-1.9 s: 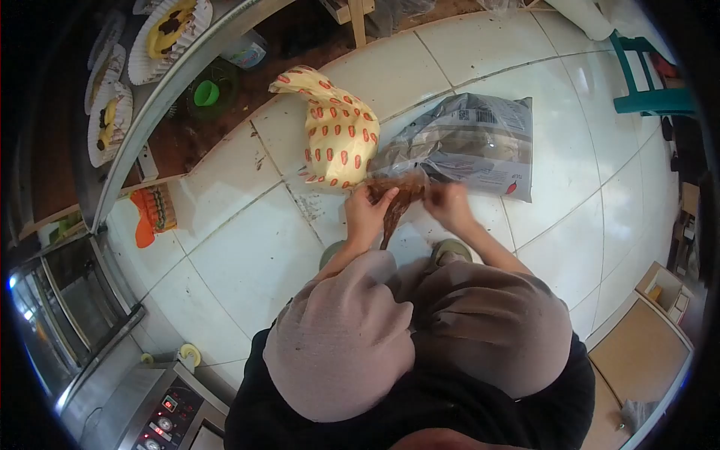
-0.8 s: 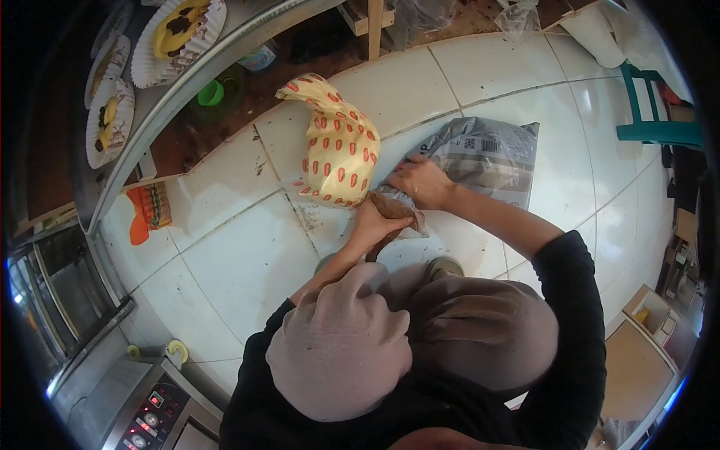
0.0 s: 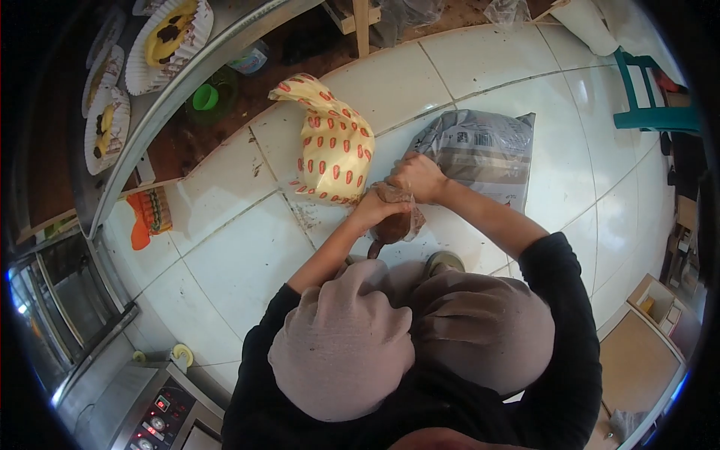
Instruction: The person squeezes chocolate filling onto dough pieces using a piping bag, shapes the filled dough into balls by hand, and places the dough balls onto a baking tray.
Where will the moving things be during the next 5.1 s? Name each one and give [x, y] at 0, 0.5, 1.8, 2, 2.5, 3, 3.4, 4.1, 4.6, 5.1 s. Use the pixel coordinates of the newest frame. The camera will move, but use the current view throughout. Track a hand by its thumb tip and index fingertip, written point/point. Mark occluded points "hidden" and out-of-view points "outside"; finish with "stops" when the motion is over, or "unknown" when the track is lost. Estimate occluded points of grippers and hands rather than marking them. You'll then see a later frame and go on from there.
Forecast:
chocolate piping bag: [393, 223] [393, 229] [622, 56] hidden hidden hidden hidden hidden hidden hidden
large grey plastic bag of filling: [472, 155] [478, 157] [533, 47] [533, 47] [533, 47] [533, 47] hidden hidden hidden hidden
left hand: [412, 205]/[407, 198] [402, 206]/[408, 197] [515, 92]/[503, 47] unknown
right hand: [403, 188]/[401, 185] [409, 195]/[406, 180] [655, 106]/[636, 71] unknown

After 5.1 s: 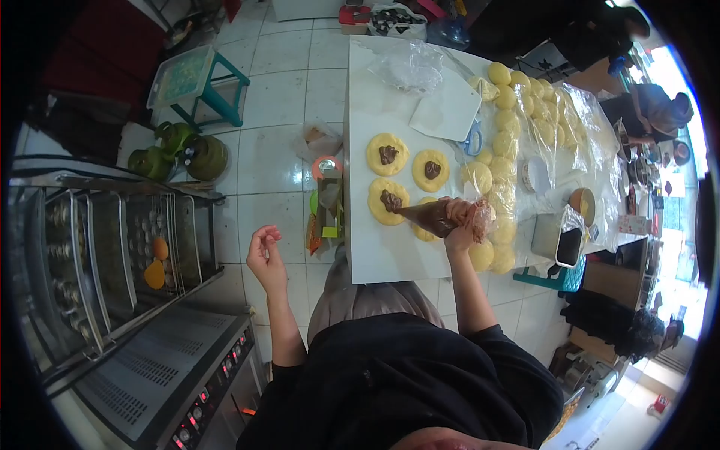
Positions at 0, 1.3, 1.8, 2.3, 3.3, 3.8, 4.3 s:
chocolate piping bag: [439, 216] [550, 225] [548, 215] [553, 210] [551, 212] [545, 216] [497, 253]
left hand: [269, 232]/[273, 227] [544, 226]/[554, 214] [538, 215]/[551, 201] [446, 221]/[466, 184] [553, 207]/[558, 186] [546, 210]/[543, 197] [495, 230]/[493, 229]
right hand: [473, 202]/[457, 219] [529, 251]/[540, 252] [519, 240]/[526, 232] [459, 252]/[475, 207] [518, 219]/[525, 223] [527, 229]/[536, 222] [503, 262]/[515, 235]

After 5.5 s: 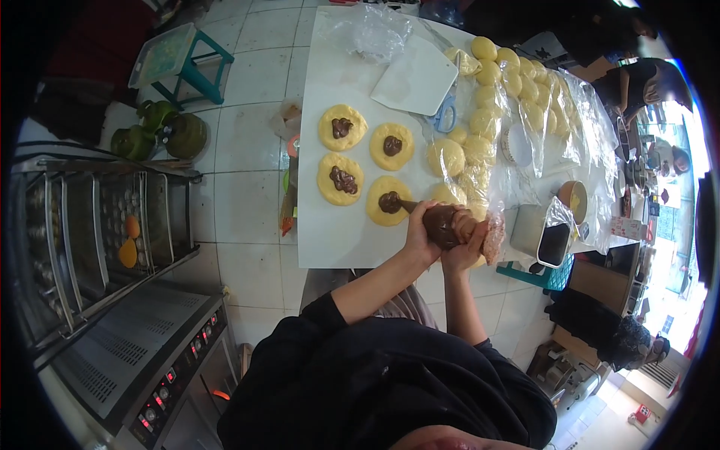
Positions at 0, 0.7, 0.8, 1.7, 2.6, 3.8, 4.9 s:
chocolate piping bag: [442, 225] [499, 226] [516, 231] [517, 228] [513, 222] stops
chocolate-filled dough piece: [388, 201] [388, 201] [388, 201] [388, 201] [396, 205] [379, 224] [383, 222]
left hand: [431, 199]/[444, 204] [518, 238]/[520, 221] [529, 237]/[536, 220] [513, 239]/[531, 213] [378, 196]/[393, 182] [371, 222]/[379, 205] [377, 200]/[396, 197]
right hand: [489, 221]/[467, 239] [502, 254]/[507, 249] [511, 255]/[517, 250] [499, 259]/[514, 259] [398, 212]/[408, 188] [391, 233]/[392, 222] [401, 235]/[398, 218]

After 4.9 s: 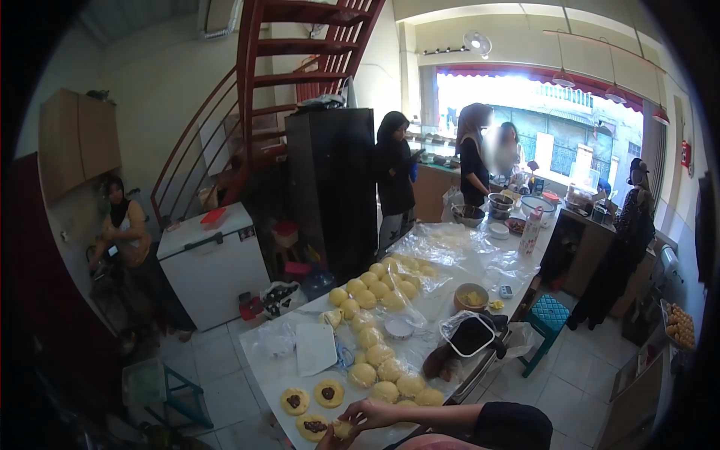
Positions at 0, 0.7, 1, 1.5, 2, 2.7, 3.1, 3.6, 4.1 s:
chocolate-filled dough piece: [342, 429] [338, 417] [336, 416] [340, 422] [335, 420] [333, 418] [340, 418] [352, 416] [352, 420]
left hand: [332, 421]/[344, 414] [322, 415]/[331, 405] [326, 418]/[336, 410] [325, 421]/[334, 409] [322, 420]/[330, 409] [324, 420]/[324, 408] [330, 420]/[329, 408] [358, 420]/[346, 402] [319, 396]/[321, 375]
right hand: [351, 425]/[343, 420] [346, 412]/[339, 406] [341, 406]/[336, 401] [345, 413]/[338, 408] [343, 414]/[335, 410] [337, 412]/[333, 407] [343, 409]/[338, 405] [355, 388]/[353, 375] [338, 403]/[325, 378]

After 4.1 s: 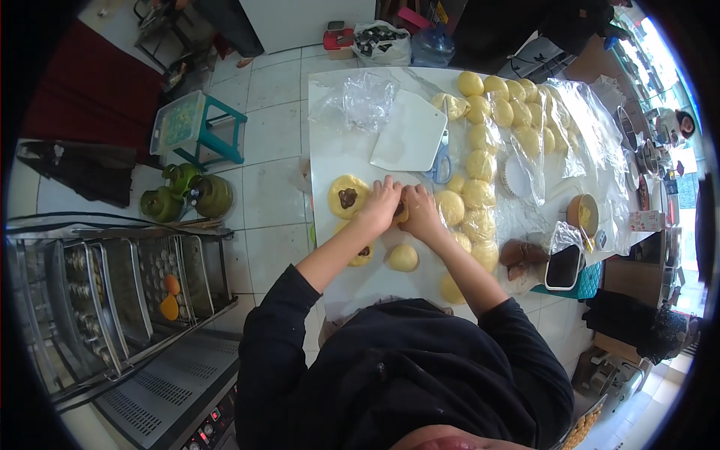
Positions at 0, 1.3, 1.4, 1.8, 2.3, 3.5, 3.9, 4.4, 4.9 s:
chocolate-filled dough piece: [402, 209] [396, 218] [403, 215] [398, 252] [400, 261] [389, 250] [388, 249] [386, 238] [398, 227]
left hand: [384, 204]/[401, 178] [388, 214]/[389, 191] [388, 210]/[382, 186] [387, 238]/[406, 237] [386, 256]/[404, 240] [382, 250]/[386, 227] [374, 246]/[385, 226] [389, 241]/[385, 214] [388, 208]/[407, 208]
right hand: [400, 225]/[403, 186] [407, 220]/[402, 210] [413, 218]/[410, 208] [412, 256]/[408, 244] [416, 264]/[414, 258] [405, 254]/[406, 245] [404, 255]/[405, 246] [405, 244]/[408, 235] [414, 217]/[414, 208]

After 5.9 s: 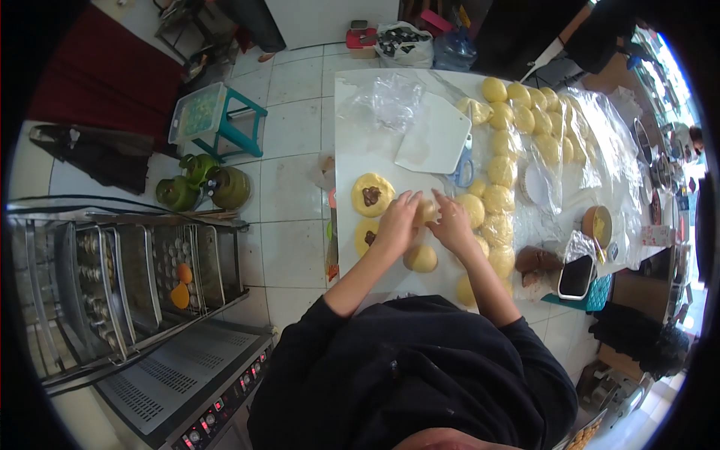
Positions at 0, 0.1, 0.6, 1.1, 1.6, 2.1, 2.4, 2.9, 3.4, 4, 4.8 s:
chocolate piping bag: [536, 262] [536, 262] [536, 262] [537, 263] [528, 252] [529, 256] [408, 216] [409, 210] [409, 209] [411, 219] [416, 256]
left hand: [411, 223]/[418, 191] [379, 216]/[376, 176] [360, 210]/[361, 175] [366, 213]/[373, 172] [495, 237]/[512, 210] [529, 274]/[528, 243] [416, 200]/[424, 199] [406, 195]/[420, 198] [407, 196]/[420, 197] [408, 204]/[419, 204] [412, 242]/[426, 241]
right hand: [429, 218]/[432, 184] [417, 207]/[423, 170] [382, 200]/[376, 172] [538, 264]/[543, 273] [515, 252]/[542, 256] [520, 275]/[547, 241] [418, 239]/[420, 199] [416, 230]/[412, 195] [418, 232]/[412, 196] [418, 239]/[412, 208] [424, 277]/[417, 244]

